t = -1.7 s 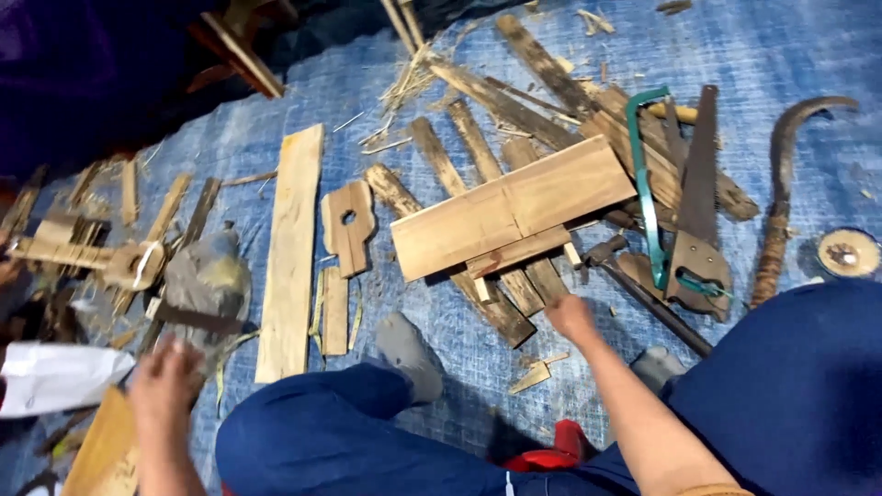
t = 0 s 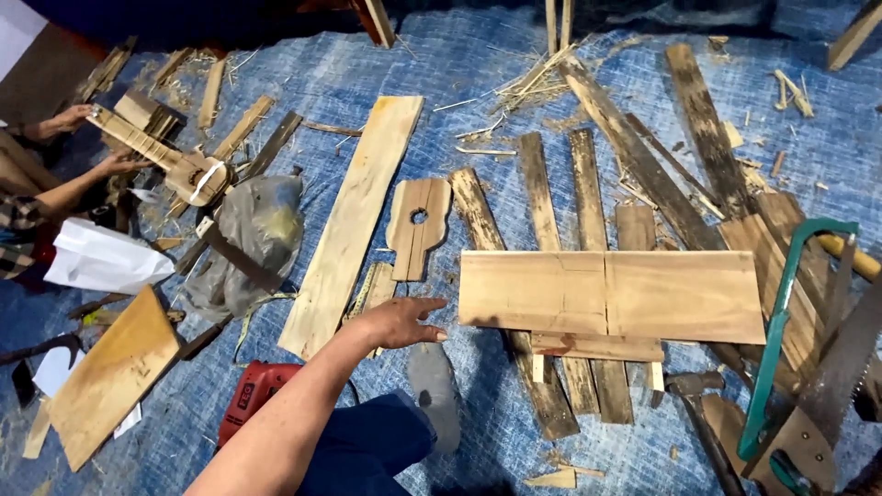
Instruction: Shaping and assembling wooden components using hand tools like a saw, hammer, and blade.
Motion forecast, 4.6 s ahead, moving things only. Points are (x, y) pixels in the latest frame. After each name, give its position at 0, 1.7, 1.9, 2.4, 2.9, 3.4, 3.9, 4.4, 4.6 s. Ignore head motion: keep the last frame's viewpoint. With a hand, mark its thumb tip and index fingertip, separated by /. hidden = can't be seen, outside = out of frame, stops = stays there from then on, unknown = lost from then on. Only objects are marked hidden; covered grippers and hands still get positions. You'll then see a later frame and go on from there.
wide pale board with pencil marks: (544, 291) (543, 289) (546, 309) (548, 281) (543, 295) (539, 303) (540, 291) (539, 296) (537, 306)
plain pale board piece: (684, 296) (677, 289) (676, 284) (694, 257) (679, 249) (674, 255) (662, 228) (669, 225) (690, 246)
curved sickle with wooden handle: hidden hidden (740, 419) (741, 296) (649, 308) (617, 330) (620, 337) (627, 345) (654, 342)
left hand: (443, 335)/(445, 303) (560, 256)/(560, 246) (560, 288)/(553, 269) (559, 282)/(557, 269) (548, 294)/(542, 284) (543, 286)/(542, 296) (543, 277)/(544, 287) (549, 279)/(556, 299) (566, 305)/(569, 308)

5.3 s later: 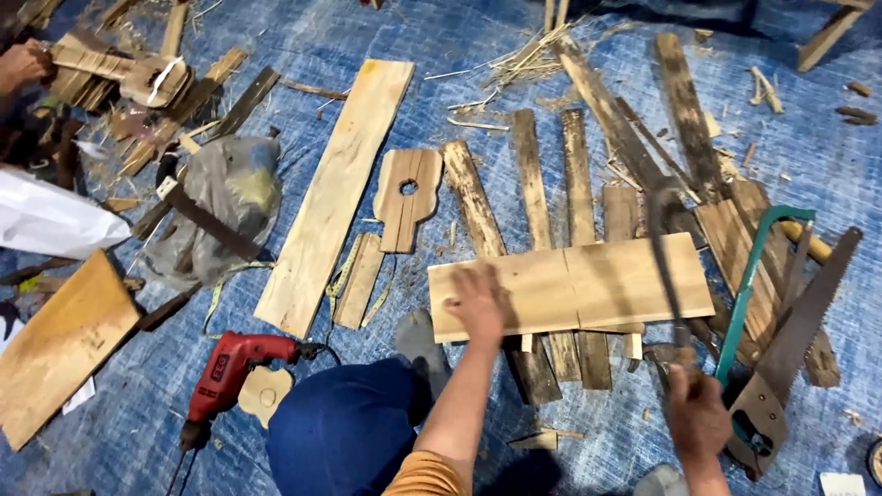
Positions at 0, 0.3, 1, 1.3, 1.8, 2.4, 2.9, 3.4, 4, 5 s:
wide pale board with pencil marks: (517, 293) (510, 299) (485, 300) (483, 295) (477, 293) (481, 291) (501, 282) (486, 293) (499, 255) (496, 301)
plain pale board piece: (638, 281) (635, 286) (609, 303) (611, 301) (608, 301) (607, 296) (605, 296) (608, 297) (688, 270) (630, 307)
curved sickle with wooden handle: (679, 324) (778, 339) (768, 370) stops
left hand: (503, 294)/(480, 263) (449, 293)/(420, 300) (414, 283)/(407, 286) (417, 282)/(412, 286) (411, 275)/(405, 280) (419, 272)/(409, 276) (468, 265)/(456, 252) (414, 270)/(410, 271) (377, 253)/(389, 243) (417, 291)/(414, 275)
right hand: (678, 371)/(696, 390) (745, 384)/(751, 410) (568, 276)/(570, 265) (554, 262)/(555, 254) (554, 265)/(555, 255) (556, 268)/(557, 258) (553, 268)/(555, 256) (658, 279)/(683, 290) (790, 313)/(793, 295) (671, 277)/(681, 273)

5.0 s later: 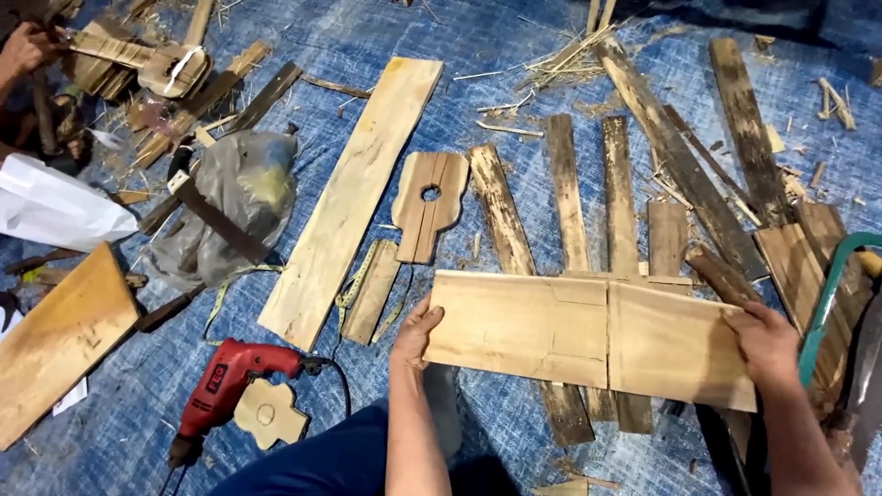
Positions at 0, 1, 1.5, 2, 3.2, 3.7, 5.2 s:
wide pale board with pencil marks: (526, 327) (550, 308) (483, 292) (405, 299) (586, 342) (599, 413) (534, 347)
plain pale board piece: (681, 344) (675, 348) (665, 338) (644, 337) (476, 362) stops
left hand: (439, 313)/(436, 294) (526, 297)/(512, 250) (410, 289)/(396, 242) (331, 288)/(312, 207) (444, 278)/(448, 215) (616, 455)/(664, 355) (553, 348)/(548, 331)
right hand: (732, 312)/(743, 307) (615, 296)/(618, 280) (714, 338)/(776, 351) (695, 360)/(689, 367) (712, 436)/(713, 381) (664, 467)/(675, 421) unknown

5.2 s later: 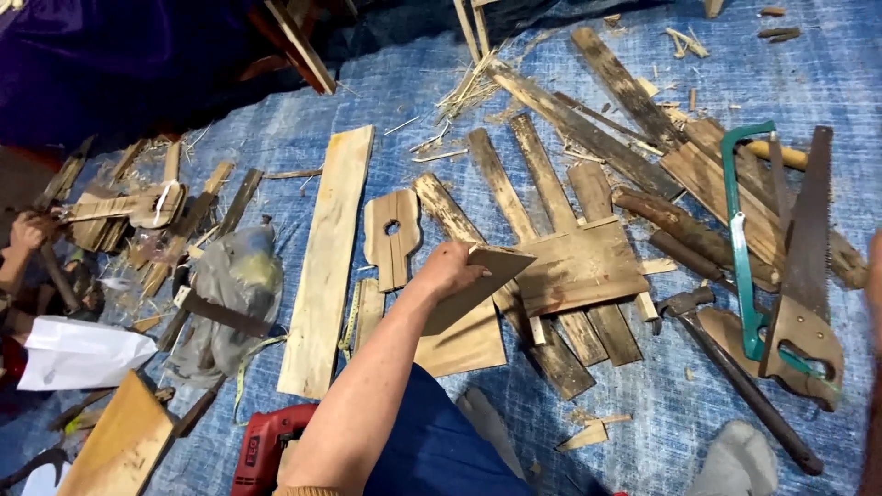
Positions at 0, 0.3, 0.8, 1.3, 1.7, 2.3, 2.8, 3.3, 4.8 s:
wide pale board with pencil marks: (471, 282) (474, 270) (447, 250) (450, 255) (446, 256) (428, 263) (406, 241) (404, 244) (432, 256)
small low wooden stool: (579, 271) (579, 271) (579, 271) (579, 271) (557, 263) (561, 278) (561, 291) stops
mottled weathered wooden slat: (462, 231) (462, 231) (462, 231) (462, 231) (462, 231) (462, 231) (462, 231) (462, 230) (499, 237)
dark-edged weathered wooden slat: (558, 207) (558, 207) (558, 207) (558, 207) (558, 207) (558, 207) (558, 207) (558, 207) (534, 206)
left hand: (484, 276)/(479, 268) (477, 264)/(470, 255) (442, 248)/(430, 236) (445, 251)/(440, 238) (443, 252)/(437, 234) (435, 262)/(425, 240) (394, 246)/(399, 232) (391, 256)/(406, 233) (414, 267)/(435, 246)

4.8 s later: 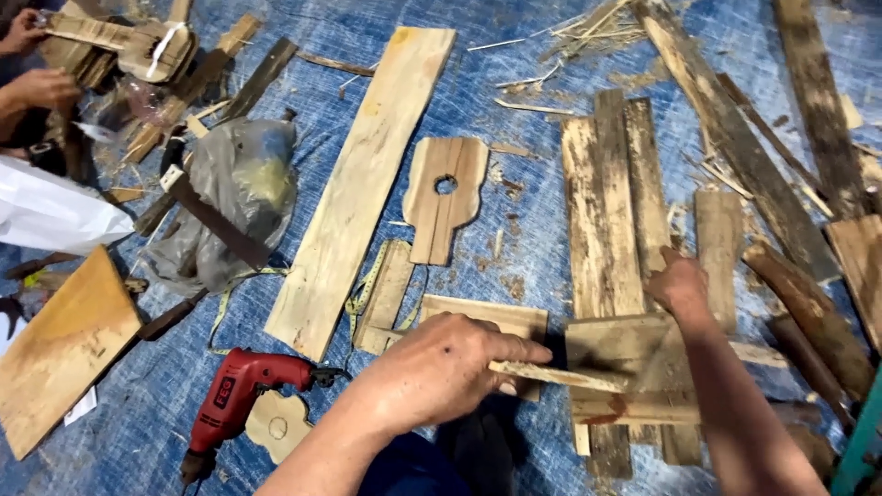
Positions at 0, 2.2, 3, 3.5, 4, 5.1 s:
wide pale board with pencil marks: (537, 375) (502, 369) (494, 360) (482, 359) (487, 371) (476, 361)
curved sickle with wooden handle: hidden hidden (675, 423) outside (653, 487) (632, 442)
dark-edged weathered wooden slat: (657, 262) (717, 321) stops
left hand: (503, 381)/(545, 357) (605, 359)/(593, 350) (602, 356)/(597, 351) (584, 341)/(576, 335) (595, 355)/(589, 351) (584, 348)/(579, 340)

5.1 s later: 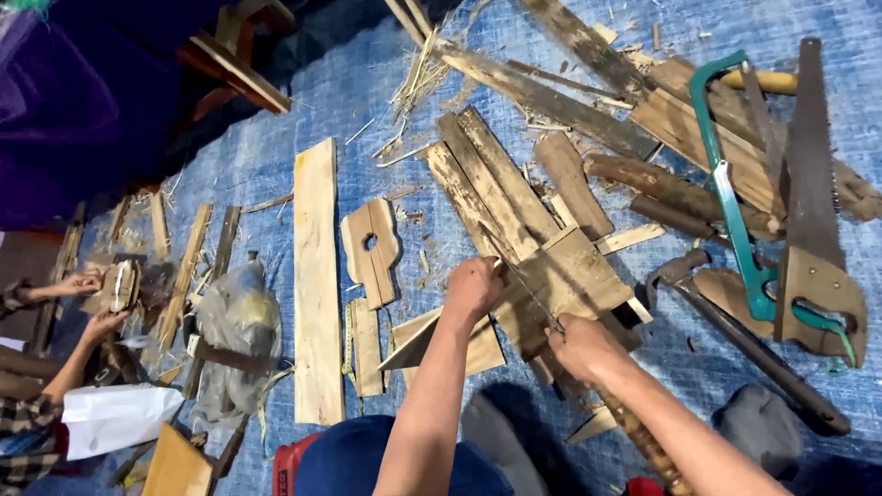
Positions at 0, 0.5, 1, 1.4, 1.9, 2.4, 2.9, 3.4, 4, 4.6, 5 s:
curved sickle with wooden handle: (554, 325) (554, 337) (546, 321) (560, 340) (553, 308) (570, 342) (564, 334) (561, 319) (562, 326) (565, 316) (566, 327)
left hand: (492, 282)/(492, 280) (483, 284)/(482, 278) (489, 279)/(488, 270) (489, 276)/(486, 269) (511, 277)/(501, 279) (493, 280)/(489, 272) (493, 278)/(488, 273) (501, 277)/(498, 273) (501, 274)/(496, 271) (503, 282)/(496, 277) (515, 268)/(506, 279)
right hand: (552, 336)/(558, 344) (550, 347)/(559, 359) (542, 331)/(550, 341) (551, 344)/(565, 351) (555, 315)/(562, 334) (567, 355)/(573, 354) (557, 344)/(563, 347) (551, 328)/(559, 332) (554, 341)/(559, 346) (558, 333)/(568, 341) (562, 328)/(573, 332)

